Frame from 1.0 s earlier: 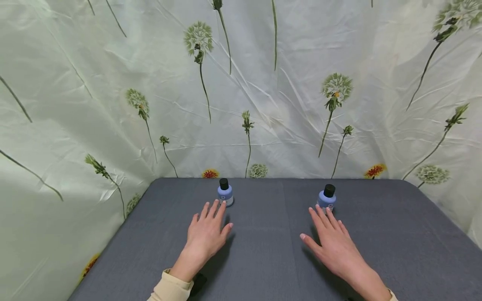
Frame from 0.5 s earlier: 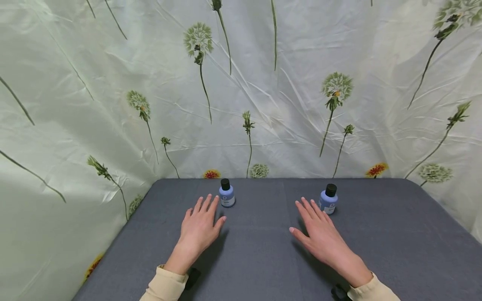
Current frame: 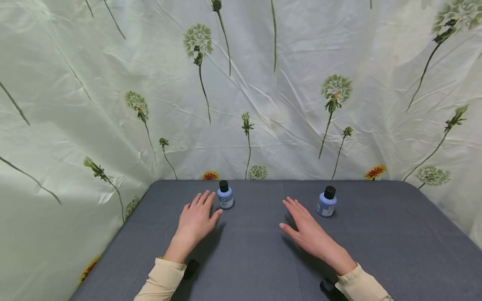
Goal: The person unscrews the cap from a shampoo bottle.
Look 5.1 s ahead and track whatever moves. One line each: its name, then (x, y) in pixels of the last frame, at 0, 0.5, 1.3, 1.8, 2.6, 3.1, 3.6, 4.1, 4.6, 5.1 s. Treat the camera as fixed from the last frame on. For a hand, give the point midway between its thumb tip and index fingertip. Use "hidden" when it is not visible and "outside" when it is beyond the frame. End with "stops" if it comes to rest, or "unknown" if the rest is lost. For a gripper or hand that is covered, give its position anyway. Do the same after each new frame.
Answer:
left hand: (215, 204) (212, 201) (212, 194) (217, 190) (222, 186) (225, 186) (223, 185) (224, 186) (228, 186) (230, 187)
right hand: (280, 214) (270, 207) (255, 202) (242, 200) (231, 197) (225, 196) (223, 198) (223, 199) (226, 200) (229, 201)

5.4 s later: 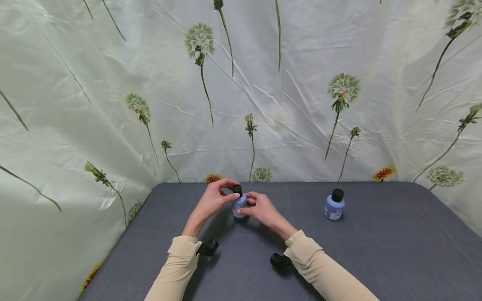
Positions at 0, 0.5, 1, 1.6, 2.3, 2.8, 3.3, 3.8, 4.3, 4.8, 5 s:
small blue shampoo bottle: (240, 206) (246, 208) (255, 211) (265, 214) (274, 219) (278, 223) (281, 227) (285, 234) stops
black bottle cap: (237, 190) (244, 192) (253, 195) (264, 198) (273, 203) (277, 207) (280, 211) (283, 218) stops
left hand: (237, 191) (244, 193) (252, 195) (263, 197) (272, 204) (277, 208) (280, 212) (283, 219) stops
right hand: (236, 204) (243, 207) (252, 209) (262, 211) (271, 217) (275, 220) (278, 224) (281, 231) stops

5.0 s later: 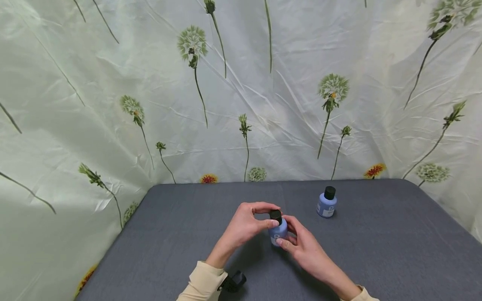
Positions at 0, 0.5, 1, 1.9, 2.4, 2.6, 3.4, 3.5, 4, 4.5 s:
black bottle cap: (276, 217) (271, 217) (271, 219) (269, 221) stops
left hand: (278, 219) (278, 217) (273, 222) (273, 224) stops

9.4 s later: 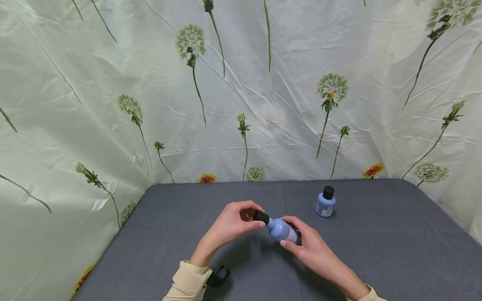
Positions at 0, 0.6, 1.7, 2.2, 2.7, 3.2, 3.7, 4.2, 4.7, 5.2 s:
small blue shampoo bottle: (282, 230) (283, 229) (284, 227) (285, 227) (284, 227) (277, 218) (268, 212) (259, 207) (251, 202) (247, 197)
black bottle cap: (261, 218) (258, 215) (254, 217) (251, 222) (248, 220) (243, 215) (233, 208) (225, 203) (221, 200) (217, 202)
left hand: (263, 222) (261, 218) (257, 222) (253, 228) (250, 222) (244, 219) (234, 212) (225, 206) (222, 203) (217, 206)
right hand: (278, 232) (280, 231) (280, 229) (281, 227) (280, 227) (272, 219) (265, 212) (256, 208) (249, 202) (245, 198)

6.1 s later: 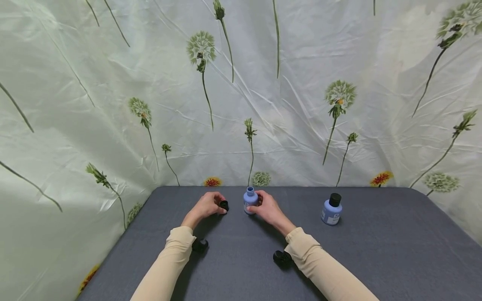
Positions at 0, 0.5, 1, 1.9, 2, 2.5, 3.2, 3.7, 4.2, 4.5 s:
left hand: (223, 209) (222, 209) (218, 208) (224, 213) (226, 213) (243, 217) (265, 216) (275, 211) (283, 208) (289, 207)
right hand: (248, 202) (248, 203) (251, 202) (262, 209) (264, 209) (270, 214) (283, 220) (300, 223) (322, 228) (331, 230)

